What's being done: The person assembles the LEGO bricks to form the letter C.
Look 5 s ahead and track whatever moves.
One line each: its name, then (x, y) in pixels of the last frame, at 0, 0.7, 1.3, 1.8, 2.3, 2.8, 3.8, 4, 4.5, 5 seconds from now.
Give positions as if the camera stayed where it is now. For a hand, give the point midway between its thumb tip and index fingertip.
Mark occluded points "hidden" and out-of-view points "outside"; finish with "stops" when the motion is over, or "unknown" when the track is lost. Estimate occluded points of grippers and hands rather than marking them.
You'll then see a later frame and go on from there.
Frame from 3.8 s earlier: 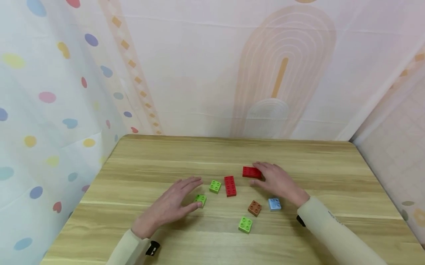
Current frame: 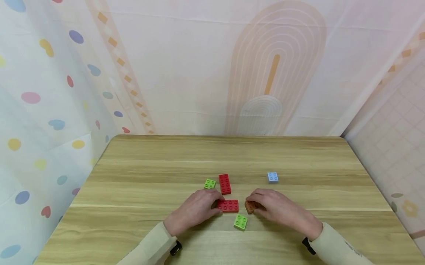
brown 2x2 brick: (250, 206) (249, 200) (243, 201) stops
left hand: (213, 205) (216, 206) (216, 206) (217, 206) (217, 206) (217, 206) (203, 204) (199, 203) (190, 199) (186, 199)
right hand: (240, 205) (236, 201) (231, 201) stops

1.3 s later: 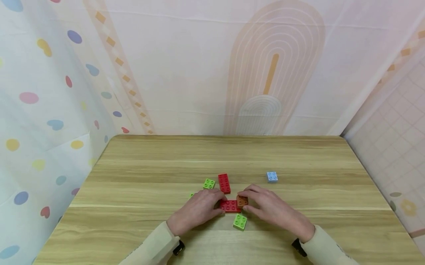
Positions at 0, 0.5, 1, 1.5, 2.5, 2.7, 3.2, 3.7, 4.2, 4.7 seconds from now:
lime green 2x2 brick: hidden hidden hidden hidden hidden (193, 201) (193, 201) (193, 200) (199, 201) (206, 202)
left hand: (216, 206) (216, 206) (216, 206) (216, 206) (203, 204) (198, 202) (189, 199) (185, 199) (189, 200) (197, 201)

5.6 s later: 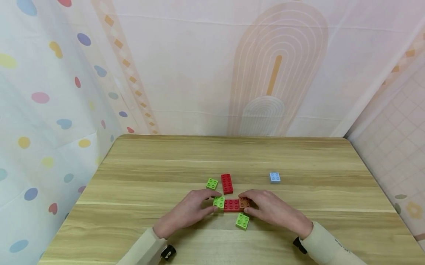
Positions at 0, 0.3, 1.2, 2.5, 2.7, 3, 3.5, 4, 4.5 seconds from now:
right hand: (232, 202) (232, 202) (232, 202) (232, 202) (235, 201) (239, 203) (238, 212) (235, 220) (228, 225)

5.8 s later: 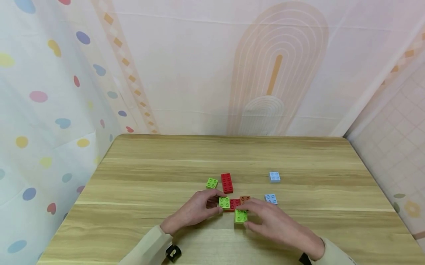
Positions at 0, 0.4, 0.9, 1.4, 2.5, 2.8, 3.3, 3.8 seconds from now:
lime green 2x2 brick: (241, 216) (241, 211) (238, 206) (233, 202) (227, 201) (226, 202) (226, 203) hidden
right hand: (230, 215) (229, 210) (227, 205) (223, 202) (217, 200) stops

